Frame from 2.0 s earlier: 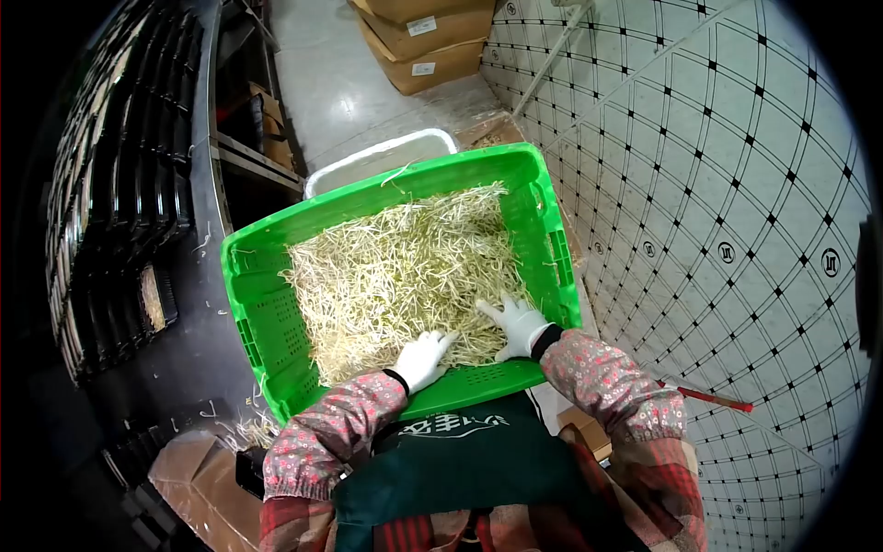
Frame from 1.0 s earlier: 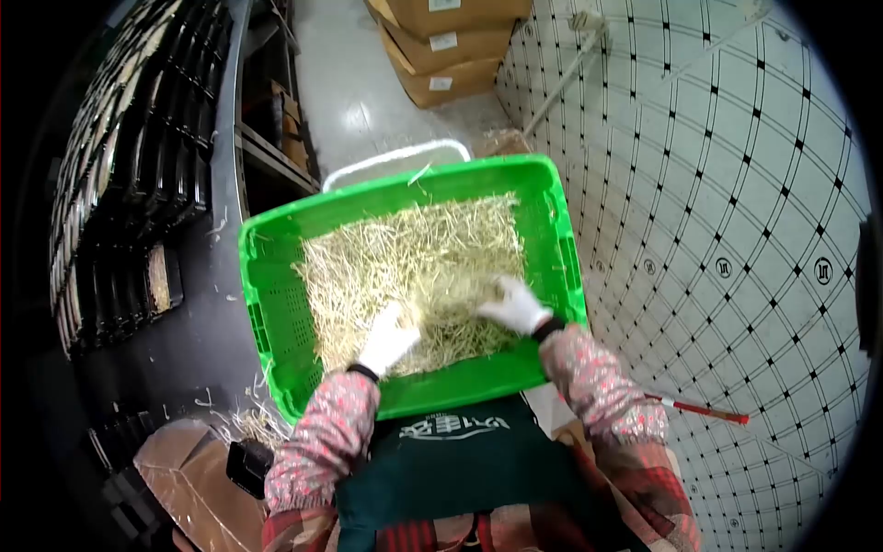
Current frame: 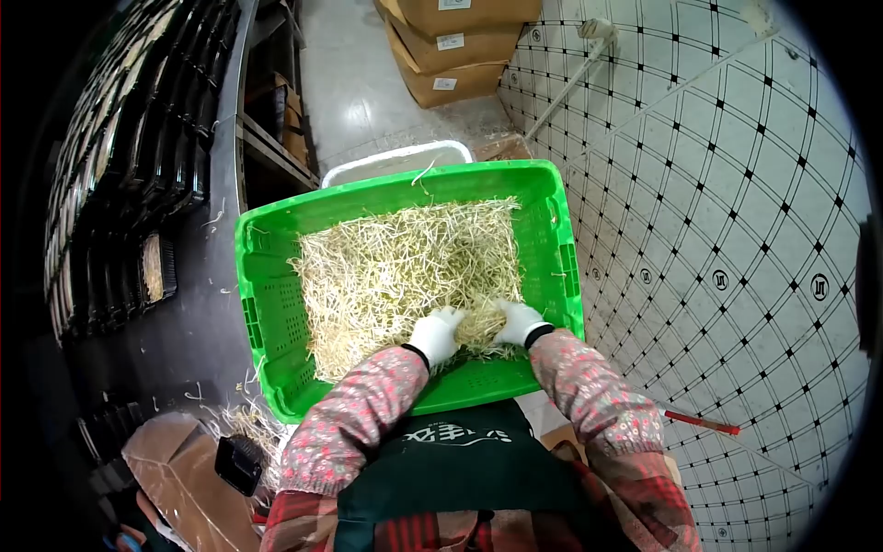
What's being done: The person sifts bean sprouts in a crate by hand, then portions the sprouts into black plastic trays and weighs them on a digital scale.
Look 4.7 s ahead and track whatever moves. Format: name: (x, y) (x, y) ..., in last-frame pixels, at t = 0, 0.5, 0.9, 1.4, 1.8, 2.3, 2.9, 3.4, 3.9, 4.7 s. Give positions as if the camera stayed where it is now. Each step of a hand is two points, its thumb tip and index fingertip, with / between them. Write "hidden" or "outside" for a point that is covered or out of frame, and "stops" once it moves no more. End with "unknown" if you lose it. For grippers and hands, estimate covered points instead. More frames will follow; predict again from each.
bunch of bean sprouts: hidden hidden hidden hidden (390, 309) (382, 317) (405, 308) (387, 320) (406, 305) (416, 269)
left hand: (453, 342)/(466, 312) (411, 296)/(390, 266) (388, 321)/(369, 291) (369, 312)/(340, 318) (349, 304)/(327, 298) (366, 319)/(366, 303) (366, 316)/(365, 306) (359, 327)/(382, 315) (394, 333)/(387, 272) (388, 334)/(414, 301)
right hand: (498, 341)/(493, 297) (479, 287)/(485, 242) (456, 291)/(463, 256) (401, 312)/(419, 265) (424, 293)/(432, 264) (403, 307)/(404, 288) (445, 295)/(448, 276) (370, 297)/(385, 254) (429, 330)/(408, 263) (430, 291)/(431, 252)

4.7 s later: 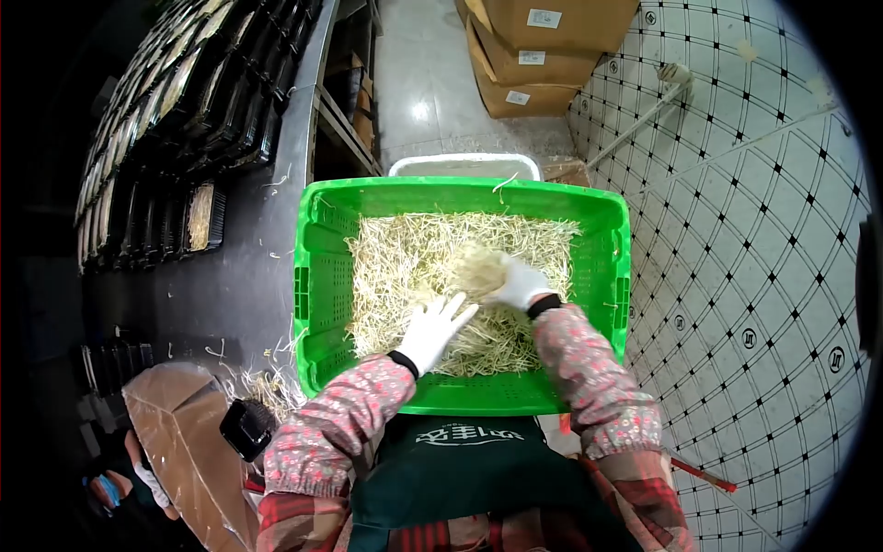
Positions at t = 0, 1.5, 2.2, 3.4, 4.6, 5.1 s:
black plastic tray: (248, 428) (256, 410) (206, 514) (274, 531) stops
bunch of bean sprouts: (477, 273) (454, 288) (234, 475) (272, 531) stops
left hand: (437, 332)/(471, 304) (244, 445)/(251, 458) (219, 515)/(192, 523) (278, 539)/(261, 536) outside (279, 527)/(259, 526)
right hand: (487, 298)/(494, 260) (472, 317)/(460, 263) (248, 473)/(220, 458) (278, 518)/(254, 508) (257, 474)/(217, 466) (261, 510)/(258, 505)

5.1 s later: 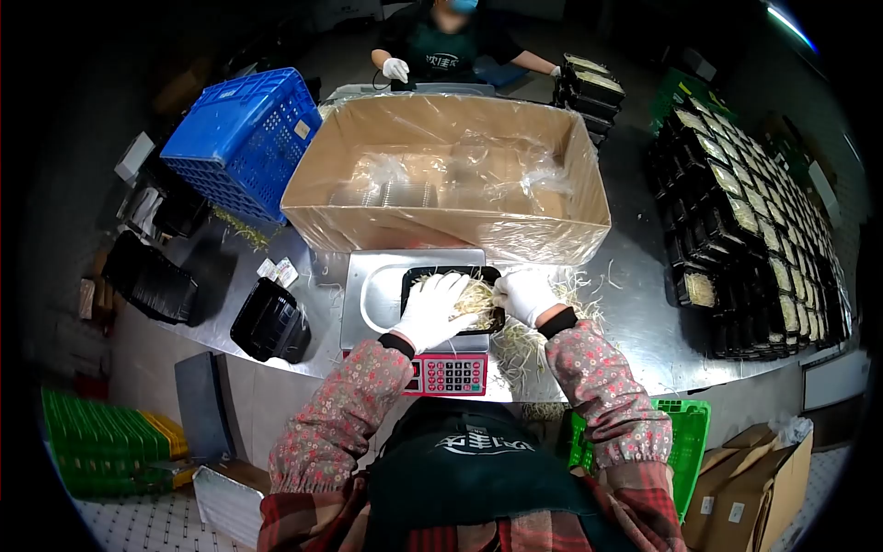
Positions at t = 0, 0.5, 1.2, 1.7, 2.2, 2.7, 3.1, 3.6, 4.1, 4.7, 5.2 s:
black plastic tray: (453, 299) (453, 299) (453, 299) (453, 299) (453, 299) (453, 299) (453, 299) (453, 299) (454, 309) (457, 307) (550, 368)
clear plastic lid: hidden hidden hidden hidden (507, 201) (556, 174) (443, 268) (455, 301) (454, 307) (457, 307) (551, 367)
bunch of bean sprouts: (466, 298) (466, 298) (466, 298) (466, 298) (466, 298) (466, 298) (466, 298) (466, 298) (454, 310) (457, 307) (549, 368)
left hand: (473, 319)/(465, 278) (424, 319)/(387, 265) (458, 301)/(458, 283) (472, 315)/(462, 279) (350, 334)/(341, 318) (301, 303)/(303, 288) (373, 277)/(376, 263) (420, 308)/(413, 281) (412, 284)/(419, 285) (417, 332)/(412, 328) (494, 358)/(495, 340)
right hand: (496, 300)/(501, 296) (477, 280)/(476, 272) (437, 295)/(463, 278) (501, 193)/(505, 189) (517, 205)/(519, 187) (578, 145)/(577, 127) (501, 279)/(501, 245) (511, 296)/(506, 282) (493, 282)/(492, 284) (498, 330)/(508, 328) (582, 365)/(578, 356)

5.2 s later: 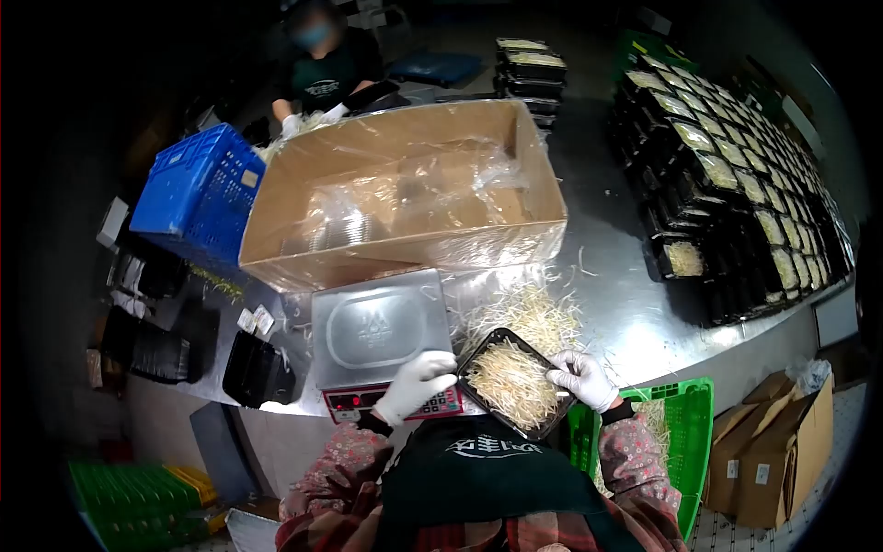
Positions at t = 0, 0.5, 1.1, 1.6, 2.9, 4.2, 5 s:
black plastic tray: (515, 384) (686, 273) (692, 250) stops
black plastic tray: (252, 370) (252, 370) (252, 370) (250, 370) (547, 305) stops
clear plastic lid: (515, 382) (686, 271) (695, 247) stops
bunch of bean sprouts: (513, 384) (687, 271) (696, 247) stops
left hand: (453, 382)/(453, 364) (535, 400)/(548, 373) (300, 363)/(267, 354) (264, 380)/(259, 374) (613, 463)/(642, 447) (581, 502)/(601, 520) (587, 449)/(597, 440)
right hand: (548, 376)/(544, 366) (696, 292)/(698, 294) (680, 292)/(669, 297) (500, 363)/(509, 335) (618, 516)/(646, 518) (572, 535)/(611, 518) (597, 503)/(614, 492)

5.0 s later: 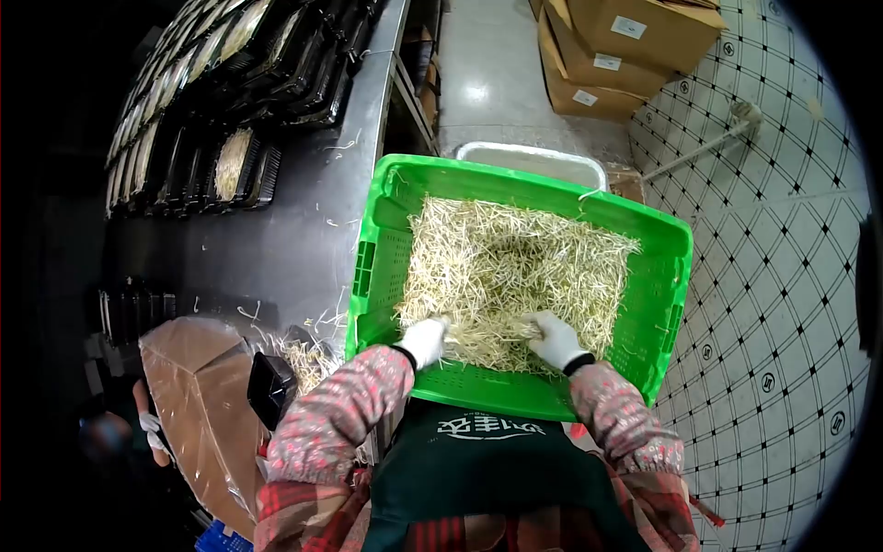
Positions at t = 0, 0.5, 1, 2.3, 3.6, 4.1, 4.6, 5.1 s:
black plastic tray: (270, 389) (270, 389) (270, 389) (267, 399) (272, 480) (281, 492) stops
bunch of bean sprouts: hidden hidden (481, 319) (515, 319) (268, 497) (274, 498) (270, 490) (276, 495)
left hand: (444, 349)/(441, 326) (412, 306)/(414, 310) (464, 340)/(458, 338) (289, 384)/(266, 375) (289, 509)/(285, 508) (292, 516)/(277, 514) (282, 496)/(270, 489) (326, 457)/(302, 430)
right hand: (526, 347)/(523, 316) (435, 233)/(437, 200) (473, 316)/(471, 283) (508, 350)/(519, 282) (260, 490)/(235, 478) (296, 520)/(286, 509) (288, 506)/(293, 499) (372, 389)/(361, 373)

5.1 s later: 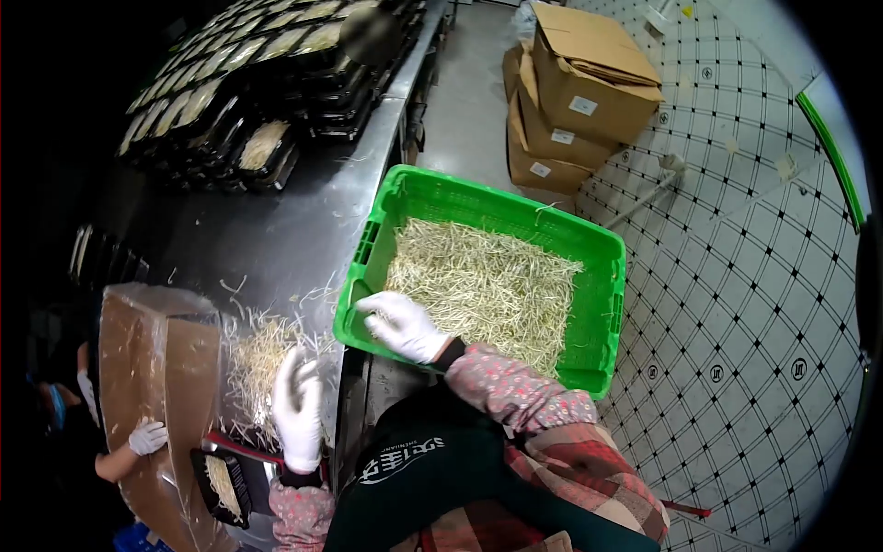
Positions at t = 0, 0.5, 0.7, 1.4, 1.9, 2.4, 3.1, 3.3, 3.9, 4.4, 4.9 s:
left hand: (315, 382)/(295, 350) (477, 314)/(455, 280) (490, 348)/(492, 320) (506, 344)/(504, 308) (500, 365)/(485, 315) (551, 339)/(550, 302) (398, 312)/(382, 321) (406, 302)/(386, 307) (409, 286)/(393, 283) (444, 241)/(435, 237) (431, 267)/(439, 262)
right hand: (371, 322)/(363, 306) (501, 274)/(512, 258) (505, 330)/(501, 307) (526, 331)/(520, 307) (497, 313)/(498, 312) (556, 294)/(564, 277) (430, 262)/(439, 236) (431, 249)/(443, 226) (423, 243)/(438, 234) (457, 238)/(460, 235) (480, 277)/(475, 280)

